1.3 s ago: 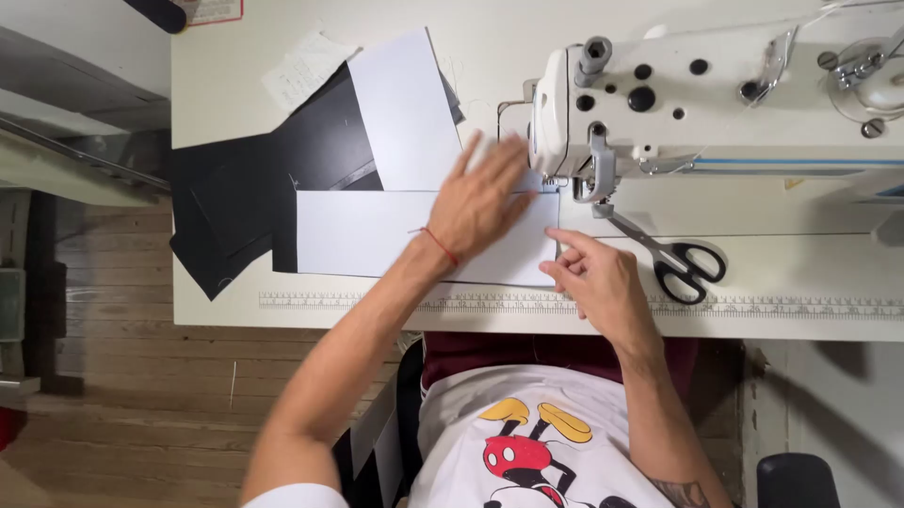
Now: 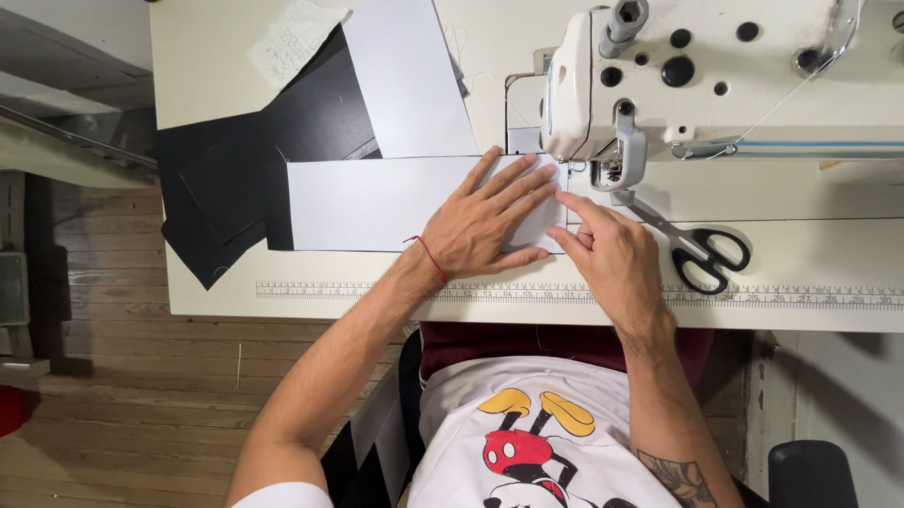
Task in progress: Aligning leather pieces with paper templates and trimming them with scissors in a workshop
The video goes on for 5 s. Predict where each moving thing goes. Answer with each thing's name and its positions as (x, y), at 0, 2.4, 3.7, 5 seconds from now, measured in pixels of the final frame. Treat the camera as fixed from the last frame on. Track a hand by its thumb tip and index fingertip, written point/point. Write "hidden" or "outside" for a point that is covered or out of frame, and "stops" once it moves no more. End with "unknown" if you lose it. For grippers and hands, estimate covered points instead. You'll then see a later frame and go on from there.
joined white and black strip: (421, 205) (411, 208) (415, 199) (414, 186)
left hand: (550, 259)/(558, 184) (546, 253)/(554, 181) (549, 239)/(554, 171) (544, 220)/(551, 162)
right hand: (554, 229)/(557, 196) (848, 254)/(858, 224) unknown

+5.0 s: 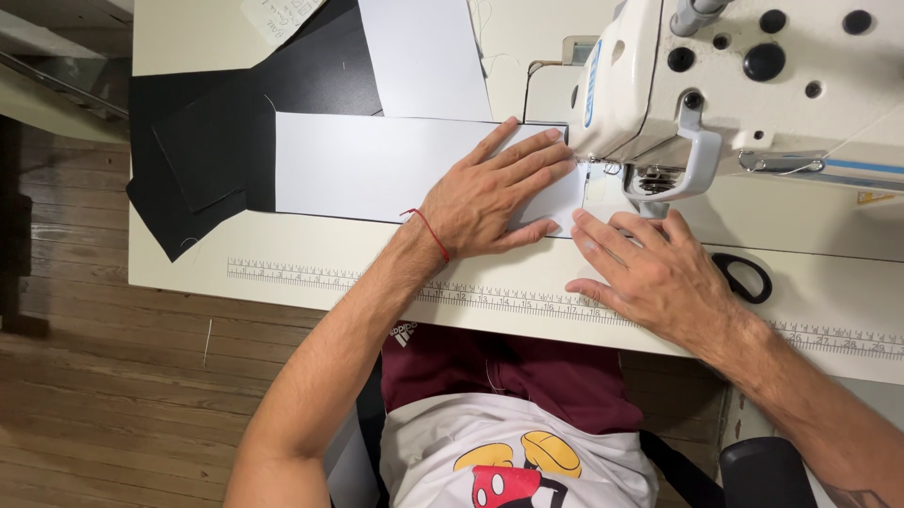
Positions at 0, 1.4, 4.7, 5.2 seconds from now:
joined white and black strip: (421, 171) (426, 135) (433, 83) (431, 82)
left hand: (559, 225)/(574, 163) (575, 193)/(575, 130) (585, 141)/(603, 70) (581, 147)/(604, 65)
right hand: (572, 281)/(571, 228) (565, 255)/(583, 190) unknown

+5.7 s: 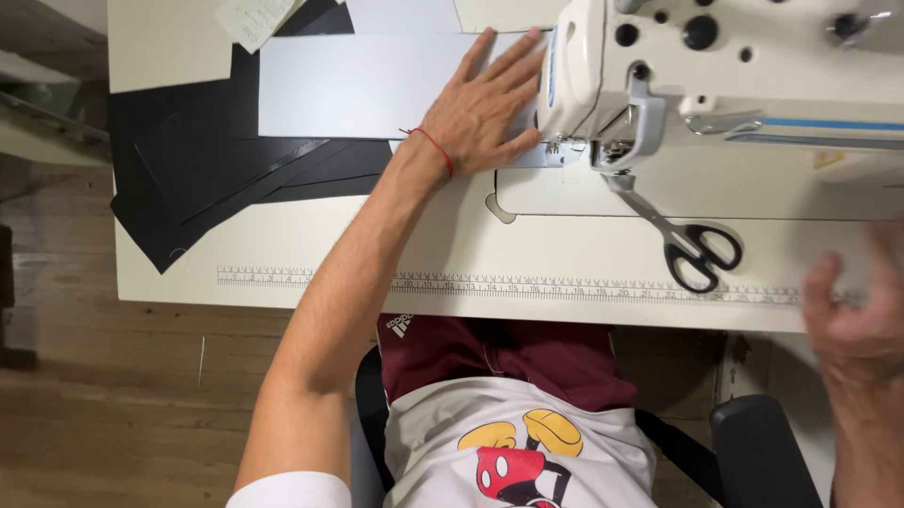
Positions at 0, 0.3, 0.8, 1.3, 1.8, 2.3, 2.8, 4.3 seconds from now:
joined white and black strip: (398, 86) (391, 89) (389, 97) (345, 134) (345, 150) (354, 146) stops
black-handled scissors: (681, 240) (670, 238) (650, 270) (448, 212) (402, 205) (417, 184) (417, 186) hidden
left hand: (544, 131)/(565, 57) (544, 126)/(552, 17) (531, 37)/(516, 29) (379, 35)/(368, 27) (398, 63)/(382, 53) (392, 33)/outside (417, 14)/(416, 9) (147, 131)/(169, 133)
right hand: (836, 255)/(874, 226) (684, 269)/(697, 230) (672, 301)/(692, 238) (488, 197)/(429, 211) (444, 201)/(390, 208) (454, 180)/(409, 199) (457, 187)/(408, 205) unknown

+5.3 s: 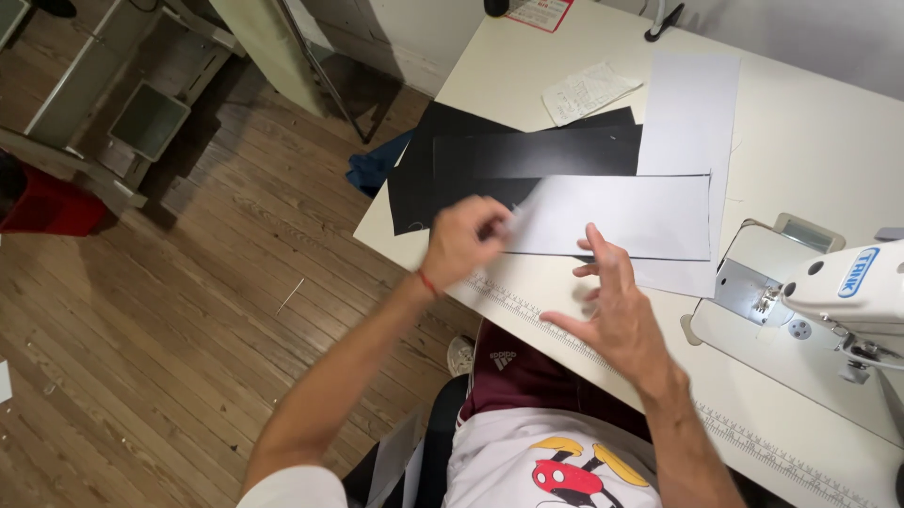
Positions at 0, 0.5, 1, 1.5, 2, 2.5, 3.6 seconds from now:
joined white and black strip: (600, 217) (670, 227) (522, 370) (390, 287) (349, 284) (422, 265) (406, 240)
white rectangular strip: (686, 148) (686, 148) (686, 148) (677, 175) (637, 282) (703, 324) (459, 305)
left hand: (512, 244)/(515, 224) (461, 216)/(442, 166) (352, 143)/(353, 130) (191, 203)/(122, 162) (58, 221)/(40, 207) (353, 249)/(357, 228) (127, 301)/(105, 263)
right hand: (542, 311)/(589, 232) (760, 433)/(730, 389) outside (609, 343)/(642, 266) (613, 408)/(603, 385) (745, 354)/(753, 337) (411, 300)/(437, 284)

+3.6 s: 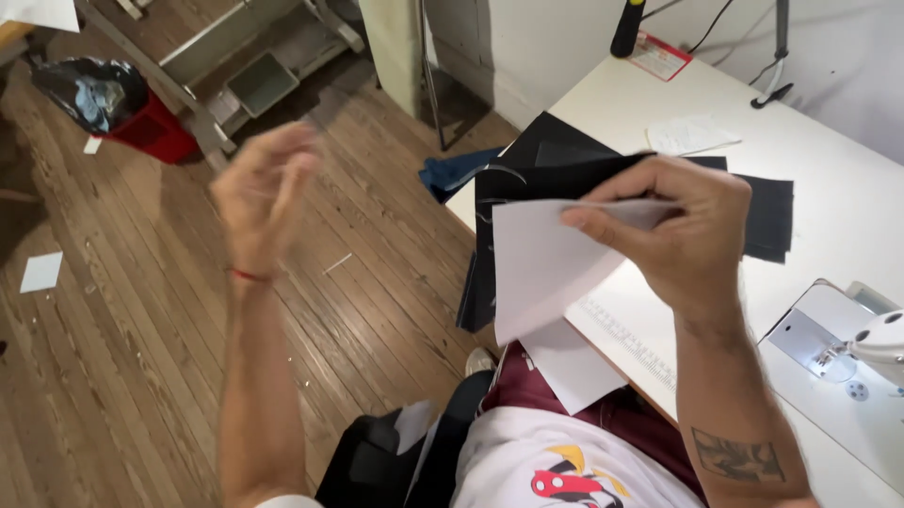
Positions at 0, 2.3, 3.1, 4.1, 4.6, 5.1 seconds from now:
joined white and black strip: (537, 183) (467, 75) (590, 245) (601, 249) (607, 245) (606, 243)
white rectangular strip: (554, 261) (772, 211) (806, 327) (849, 311) (852, 303) (842, 300)
left hand: (308, 158)/(305, 122) (846, 155)/(814, 138) (761, 349)/(782, 333) (749, 429)/(796, 382) (757, 411)/(802, 369) (757, 408)/(805, 366)
right hand: (565, 204)/(590, 198) (797, 286)/(829, 311) (744, 406)/(761, 402) (754, 403)/(773, 403) (768, 397)/(788, 394) (772, 394)/(789, 388)

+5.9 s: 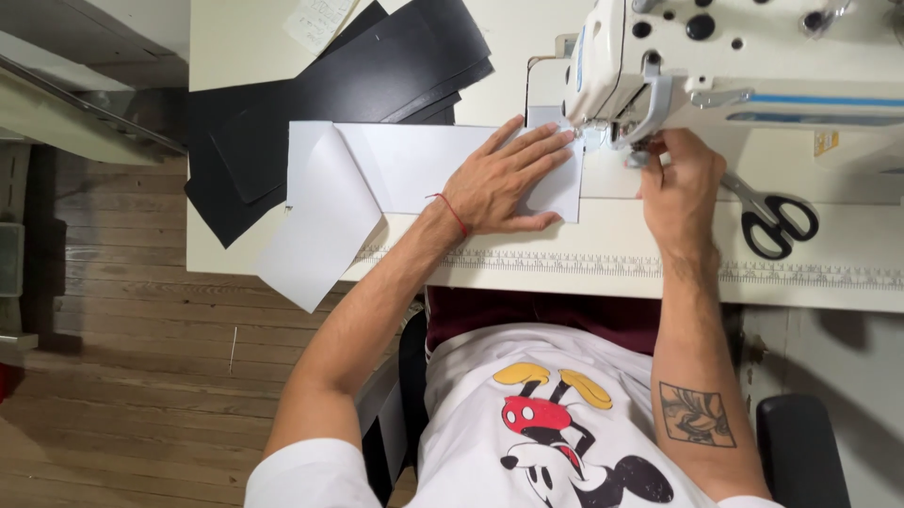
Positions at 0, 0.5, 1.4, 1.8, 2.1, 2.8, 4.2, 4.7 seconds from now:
left hand: (561, 218)/(572, 152) (555, 222)/(568, 151) (548, 222)/(562, 153) (550, 219)/(561, 150) (551, 216)/(563, 147) (557, 208)/(565, 150) (535, 177)/(560, 162) (551, 201)/(563, 159)
right hand: (647, 146)/(636, 140) (815, 201)/(882, 182) (859, 222)/(884, 194) (852, 221)/outside (848, 222)/(903, 203) (562, 239)/(565, 209) (568, 234)/(567, 211) (567, 229)/(567, 210)

